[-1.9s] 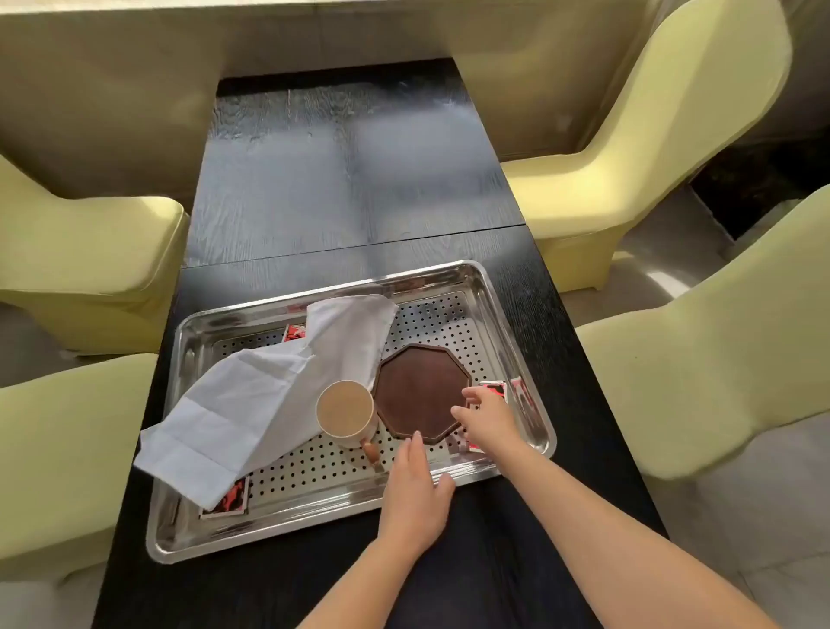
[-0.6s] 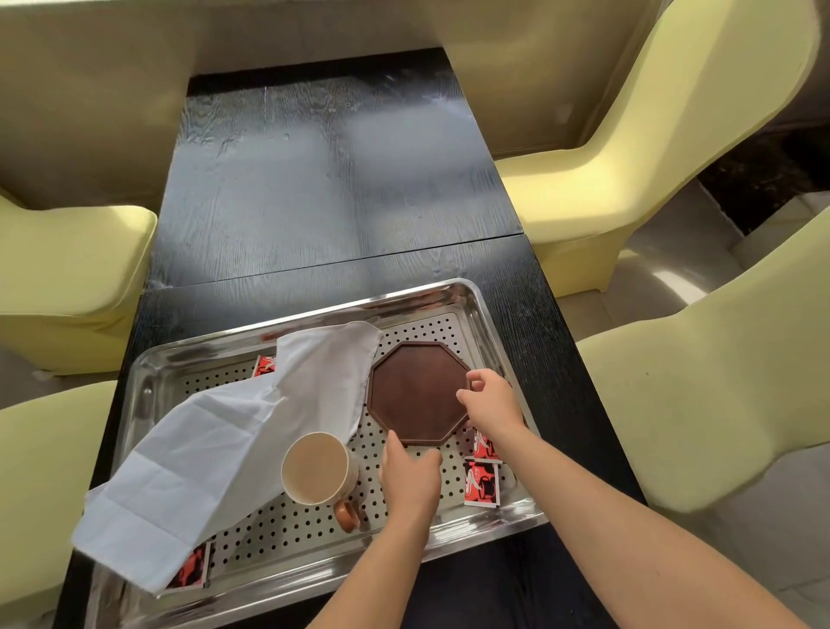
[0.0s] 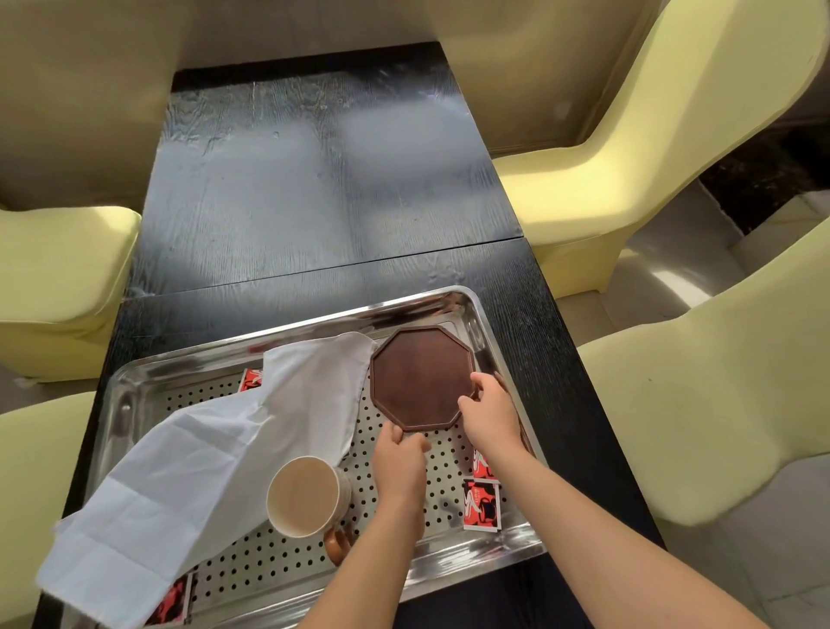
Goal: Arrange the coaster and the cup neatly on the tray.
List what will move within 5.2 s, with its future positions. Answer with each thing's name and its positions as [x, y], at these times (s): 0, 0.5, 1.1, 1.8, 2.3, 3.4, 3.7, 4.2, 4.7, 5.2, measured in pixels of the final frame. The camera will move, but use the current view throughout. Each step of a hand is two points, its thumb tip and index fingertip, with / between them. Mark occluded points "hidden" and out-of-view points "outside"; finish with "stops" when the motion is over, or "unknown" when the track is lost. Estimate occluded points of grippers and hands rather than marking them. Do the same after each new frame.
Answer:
brown octagonal coaster: [423, 379] [423, 368] [424, 366] [416, 367] [413, 367] [401, 393] stops
beige cup with brown handle: [307, 498] [307, 498] [307, 498] [307, 498] [307, 498] [307, 498] [307, 498] [307, 504] [342, 469] [399, 363]
left hand: [425, 453]/[427, 436] [422, 438]/[424, 417] [419, 431]/[417, 407] [415, 427]/[413, 401] [407, 425]/[395, 399] [411, 574]/[401, 506] outside/[348, 576] [292, 619]/[283, 574] [284, 602]/[284, 573] [281, 599]/[286, 569]
right hand: [465, 396]/[473, 370] [468, 389]/[472, 358] [464, 392]/[475, 364] [444, 399]/[464, 363] [444, 400]/[465, 364] [414, 482]/[411, 457] [380, 544]/[376, 515] [323, 558]/[339, 549] [367, 524]/[365, 513] [417, 397]/[419, 402]

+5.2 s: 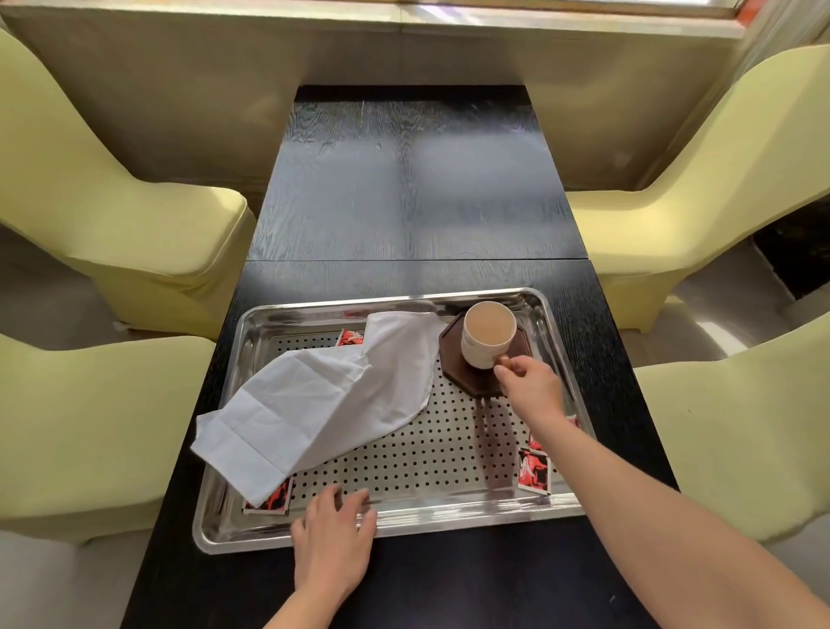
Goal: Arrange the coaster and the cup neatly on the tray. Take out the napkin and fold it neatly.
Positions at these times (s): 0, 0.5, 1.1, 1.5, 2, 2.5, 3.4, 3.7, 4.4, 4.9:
white cloth napkin: [320, 399] [320, 399] [320, 399] [320, 399] [320, 399] [340, 390] [333, 412] [382, 482] [413, 604] [416, 612]
left hand: [369, 507]/[368, 488] [368, 506]/[368, 490] [369, 504]/[367, 485] [368, 505]/[364, 487] [307, 501]/[297, 480] [276, 431]/[272, 430] [203, 480]/[218, 447] [229, 555]/[239, 514] outside outside/[238, 620]
right hand: [497, 366]/[497, 372] [503, 363]/[503, 370] [496, 370]/[506, 366] [504, 441]/[509, 429] [504, 460]/[509, 445] [418, 434]/[418, 434] [405, 420]/[409, 384] [442, 568]/[451, 505] outside [538, 531]/[537, 527]

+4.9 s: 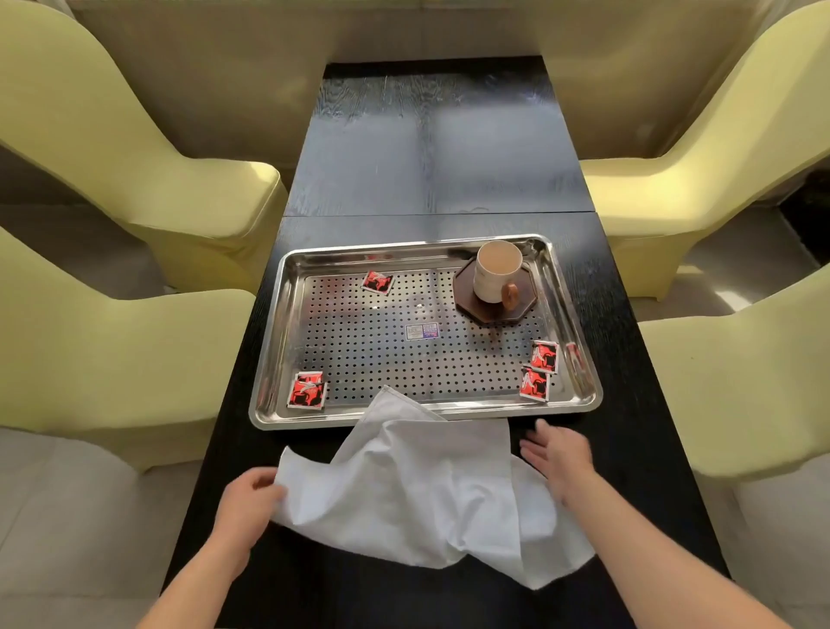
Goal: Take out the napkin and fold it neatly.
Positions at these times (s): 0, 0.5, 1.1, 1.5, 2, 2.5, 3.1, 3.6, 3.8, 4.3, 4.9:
white cloth napkin: [431, 493] [429, 494] [429, 494] [429, 494] [427, 495] [437, 489] [394, 300] [432, 450] [424, 485] [420, 512] [423, 510]
perforated steel tray: [421, 328] [417, 320] [417, 307] stops
left hand: [284, 490]/[288, 475] [287, 407]/[294, 399] [288, 396]/[298, 385] [293, 381]/[302, 372] [309, 470]/[291, 442] [311, 503]/[304, 478] [203, 310]/[185, 259] [114, 419]/[73, 348] [256, 380]/[238, 352] [304, 418]/[305, 397] [305, 549]/[282, 531]
right hand: [534, 424]/[535, 426] [521, 408]/[519, 405] [518, 391]/[518, 385] [517, 382]/[514, 379] [492, 441]/[498, 442] [515, 432]/[512, 434] [673, 239]/[662, 235] [794, 324]/[777, 327] [597, 322]/[595, 328] [508, 396]/[506, 405] [544, 555]/[554, 528]

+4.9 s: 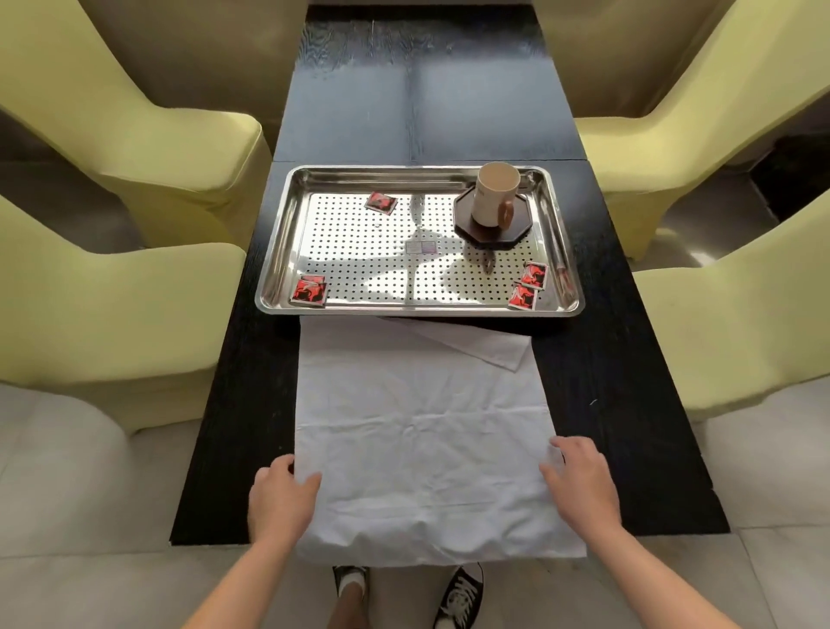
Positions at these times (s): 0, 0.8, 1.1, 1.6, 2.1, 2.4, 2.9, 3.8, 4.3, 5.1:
white cloth napkin: [428, 434] [423, 439] [413, 449] [409, 444] [411, 438] [410, 445] [409, 439] [413, 445] [418, 459] [415, 401]
left hand: [317, 471]/[292, 457] [296, 560]/[285, 536] [269, 563]/[261, 540] [286, 543]/[276, 520] [287, 533]/[281, 506] [277, 566]/[273, 535] [272, 544]/[272, 520] [268, 533]/[275, 510] [260, 595]/[270, 590] [291, 368]/[290, 367]
right hand: [544, 464]/[552, 443] [577, 537]/[576, 516] [564, 575]/[564, 555] [498, 364]/[498, 352] [494, 352]/[499, 320] [519, 387]/[516, 366] [532, 546]/[544, 569] [551, 548]/[546, 538] [583, 567]/[586, 573] [527, 358]/[528, 366]

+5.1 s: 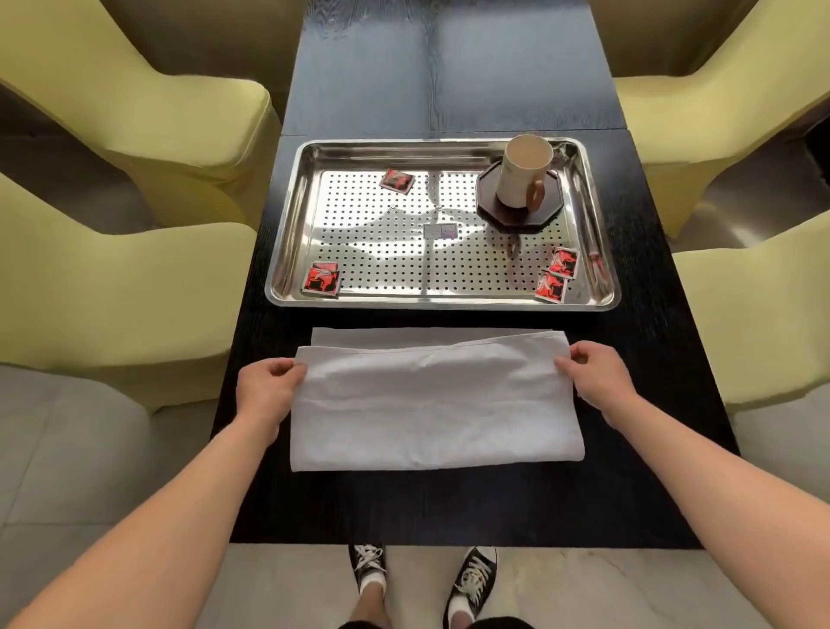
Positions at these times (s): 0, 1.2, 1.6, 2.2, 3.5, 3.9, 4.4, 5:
white cloth napkin: [434, 401] [434, 391] [434, 391] [434, 391] [453, 391] [491, 385] [487, 395] [508, 392]
left hand: [305, 365]/[303, 364] [343, 361]/[334, 334] [387, 384]/[373, 343] [332, 425]/[294, 395] [361, 402]/[358, 389] [477, 426]/[478, 412] [514, 445]/[512, 441] [577, 437]/[572, 437]
right hand: [556, 357]/[557, 366] [530, 358]/[537, 333] [439, 384]/[451, 342] [499, 432]/[509, 388] [444, 412]/[438, 407] [463, 359]/[470, 380] [511, 341]/[518, 353] [545, 331]/[550, 351]

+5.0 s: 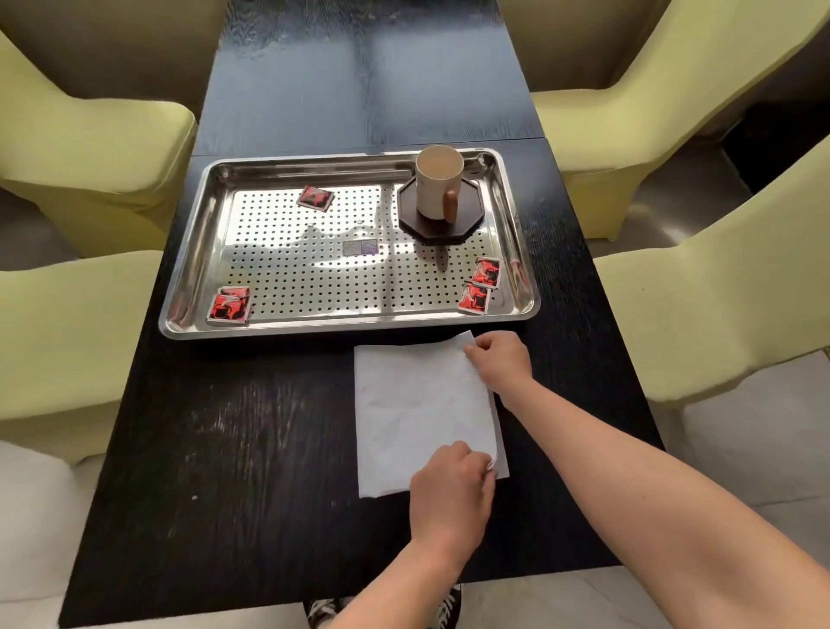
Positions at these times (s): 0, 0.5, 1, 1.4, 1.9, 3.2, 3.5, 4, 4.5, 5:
white cloth napkin: [425, 414] [431, 415] [431, 414] [430, 413] [424, 420] [409, 485] [412, 488] [409, 462] [406, 456] [408, 454]
left hand: [493, 458]/[490, 457] [496, 522]/[496, 513] [449, 506]/[445, 467] [385, 467]/[345, 441] [363, 480]/[369, 470] [330, 559]/[339, 550] [345, 577]/[361, 519] [333, 486]/[341, 495] [337, 470]/[336, 494] [374, 483]/[369, 438]
right hand: [467, 344]/[472, 365] [479, 349]/[483, 354] [507, 422]/[508, 421] [493, 469]/[499, 460] [490, 472]/[503, 490] [497, 528]/[486, 524] [493, 514]/[479, 514] [474, 433]/[485, 448] [464, 414]/[467, 423] [448, 457]/[446, 416]

